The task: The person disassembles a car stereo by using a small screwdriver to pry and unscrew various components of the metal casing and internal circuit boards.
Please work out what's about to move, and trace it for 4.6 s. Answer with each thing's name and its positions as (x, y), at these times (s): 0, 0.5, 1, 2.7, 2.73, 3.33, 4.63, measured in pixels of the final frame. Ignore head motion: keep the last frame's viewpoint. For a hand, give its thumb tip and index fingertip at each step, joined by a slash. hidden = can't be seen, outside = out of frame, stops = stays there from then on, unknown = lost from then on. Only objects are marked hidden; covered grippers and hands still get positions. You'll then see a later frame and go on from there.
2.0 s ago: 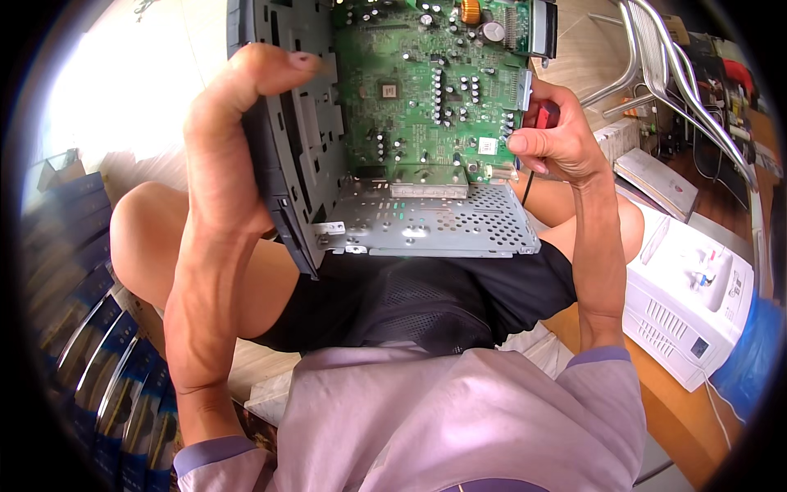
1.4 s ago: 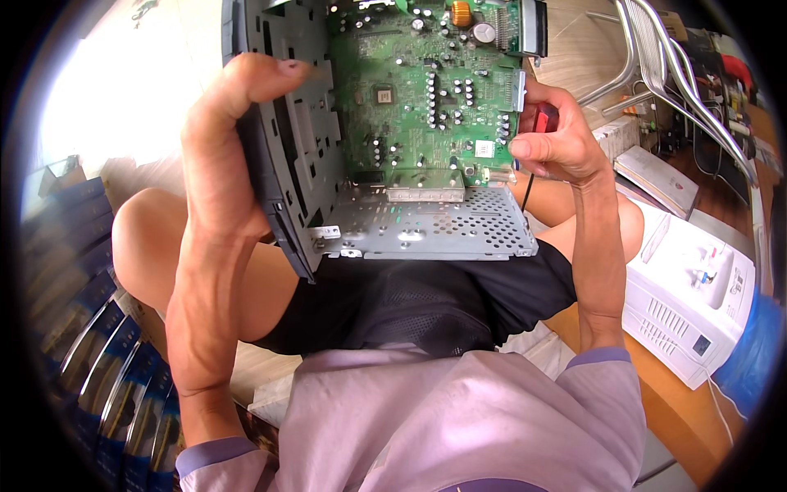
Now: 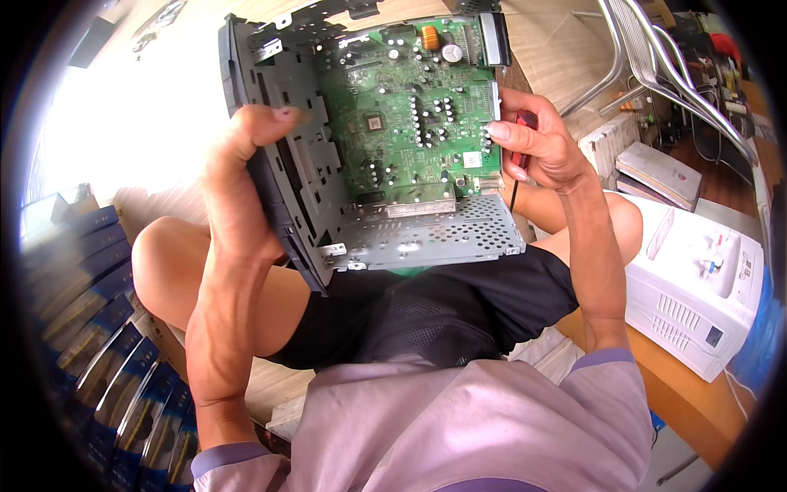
red-handled screwdriver: (520, 160) (510, 160) (504, 159) (505, 161) (505, 161) (507, 166) (525, 163)
left hand: (277, 104)/(309, 105) (280, 101)/(310, 107) (277, 103)/(305, 108) (270, 106)/(300, 108) (272, 104)/(301, 107) (274, 99)/(303, 101) (249, 112)/(293, 99)
right hand: (492, 124)/(476, 123) (484, 117)/(458, 99) (481, 117)/(451, 96) (487, 126)/(458, 108) (488, 126)/(459, 108) (483, 141)/(458, 114) (507, 131)/(488, 139)

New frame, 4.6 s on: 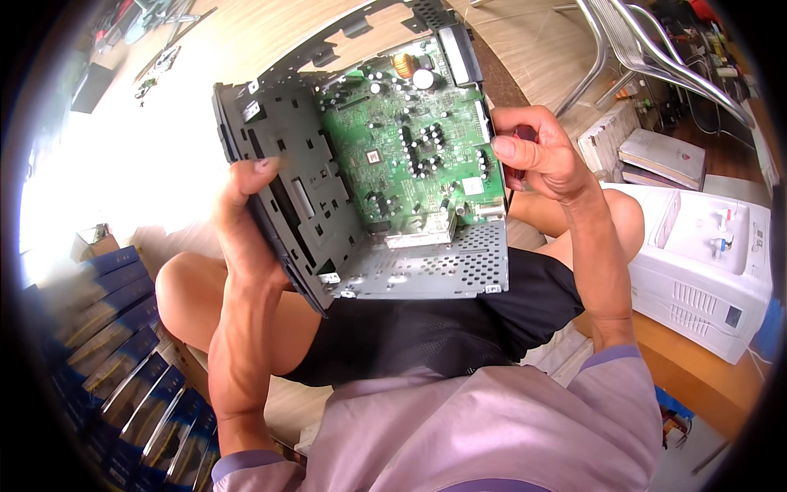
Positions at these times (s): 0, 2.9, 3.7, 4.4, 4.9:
car stereo with open metal casing: (371, 172) (382, 133) (369, 147) (376, 136) (363, 142)
red-handled screwdriver: (515, 177) (539, 200) (499, 176) (501, 185) (491, 195)
left hand: (257, 164)/(295, 145) (190, 141)/(281, 101) (259, 158)/(304, 116) (285, 166)/(314, 111) (283, 148)/(305, 117)
right hand: (493, 150)/(479, 158) (520, 136)/(483, 134) (489, 128)/(468, 138) (489, 135)/(470, 143) (461, 127)/(444, 133)

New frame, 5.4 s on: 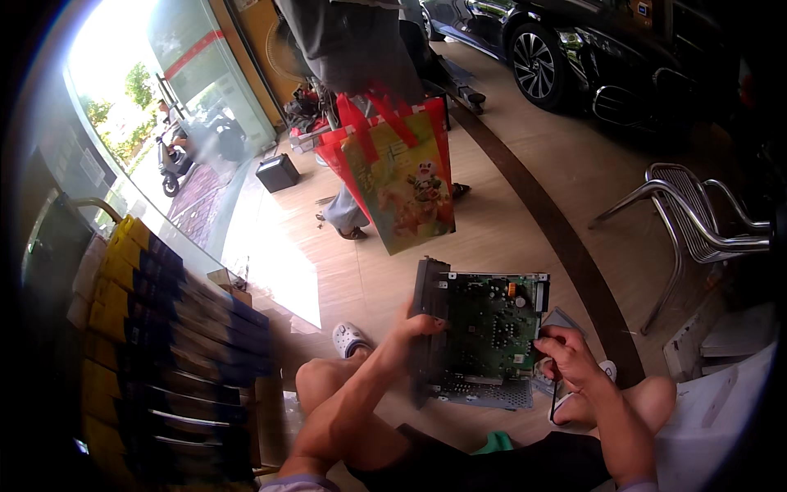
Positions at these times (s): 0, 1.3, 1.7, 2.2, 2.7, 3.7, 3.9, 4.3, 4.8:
car stereo with open metal casing: (480, 337) (439, 364) (437, 376) (446, 390) (459, 405) (457, 421) (458, 420) (471, 423) (495, 411)
small green-handled screwdriver: hidden hidden hidden hidden (520, 317) (498, 347) (499, 347) (494, 353) (491, 355)
left hand: (434, 317)/(444, 295) (410, 348)/(417, 332) (411, 359)/(425, 340) (411, 392)/(443, 339) (381, 401)/(426, 359) (389, 393)/(423, 364) (388, 402)/(417, 382) (406, 404)/(412, 403) (402, 404)/(477, 361)
right hand: (534, 334)/(524, 335) (493, 359)/(497, 365) (496, 409)/(501, 396) (506, 392)/(511, 390) (512, 328)/(515, 333) (522, 343)/(524, 334) (524, 343)/(527, 335) (519, 349)/(519, 338) (510, 350)/(515, 339)

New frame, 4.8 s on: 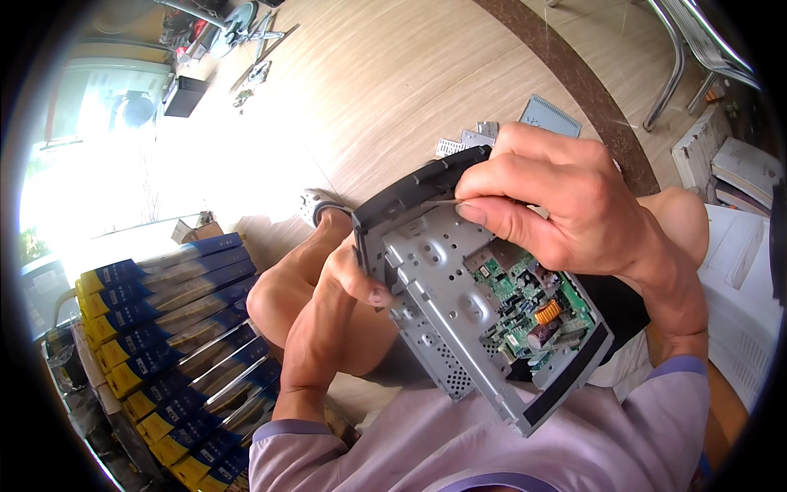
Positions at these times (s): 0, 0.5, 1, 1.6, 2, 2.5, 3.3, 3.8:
car stereo with open metal casing: (480, 289) (484, 288) (486, 293) (492, 300) (501, 306) (492, 288) (489, 290) (485, 295)
small green-handled screwdriver: (460, 200) (457, 199) (455, 207) (462, 216) (449, 235) (475, 197) (472, 209) (473, 202)
left hand: (361, 307)/(434, 222) (375, 302)/(446, 213) (380, 306)/(458, 220) (381, 315)/(466, 237) (420, 305)/(472, 236) (364, 312)/(441, 226) (391, 293)/(464, 228) (401, 279)/(462, 213)
right hand: (469, 213)/(470, 193) (467, 206)/(474, 191) (465, 211)/(483, 203) (475, 222)/(484, 210) (464, 230)/(473, 216) (495, 204)/(485, 194) (490, 211)/(484, 202) (483, 203)/(483, 198)

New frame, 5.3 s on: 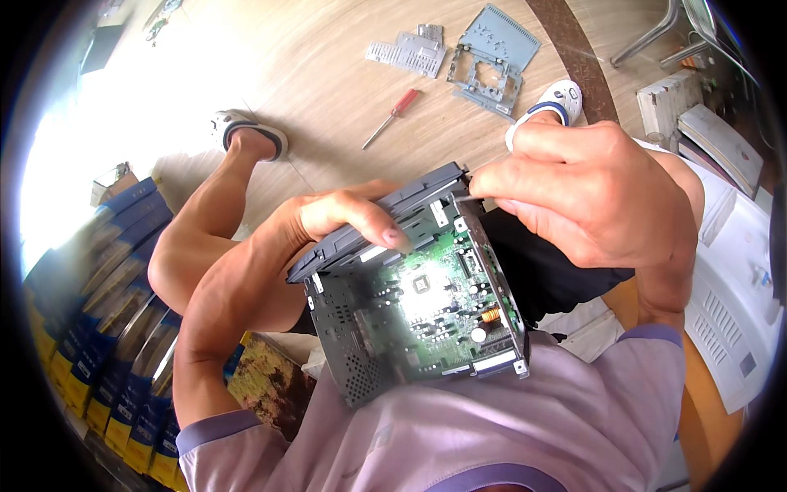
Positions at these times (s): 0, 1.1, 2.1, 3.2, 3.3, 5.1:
car stereo with open metal casing: (416, 289) (409, 288) (399, 285) (394, 290) (391, 291) (405, 300)
small green-handled screwdriver: (482, 198) (475, 177) (476, 179) (480, 178) (488, 179) (493, 184)
left hand: (329, 248)/(363, 195) (346, 246)/(351, 188) (371, 236)/(386, 167) (384, 260)/(411, 175) (380, 253)/(409, 175) (368, 268)/(410, 175)
right hand: (519, 200)/(489, 190) (527, 186)/(495, 175) (519, 199)/(497, 176) (490, 185)/(479, 179) (490, 187)/(480, 179) (508, 199)/(490, 193)

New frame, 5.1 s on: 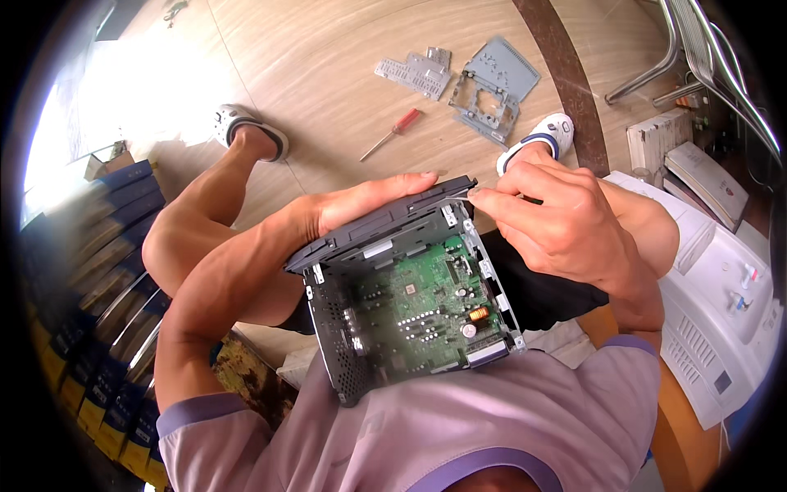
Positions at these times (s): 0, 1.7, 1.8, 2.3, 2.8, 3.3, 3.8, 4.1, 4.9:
small green-handled screwdriver: (492, 196) (472, 195) (477, 193) (476, 187) (479, 193) (474, 200) (498, 210) (494, 204) (471, 201)
left hand: (377, 258)/(422, 178) (374, 185)/(407, 178) (388, 193)/(421, 188) (449, 177)/(477, 194) (454, 182)/(484, 200) (459, 186)/(484, 208) (462, 182)/(484, 214) (463, 179)/(489, 208) (468, 169)/(494, 200)
right hand: (504, 211)/(490, 203) (492, 203)/(459, 194) (498, 201)/(468, 190) (490, 197)/(458, 186) (489, 202)/(458, 193) (487, 209)/(460, 199) (498, 221)/(477, 209) (507, 217)/(476, 202) (490, 215)/(459, 202)

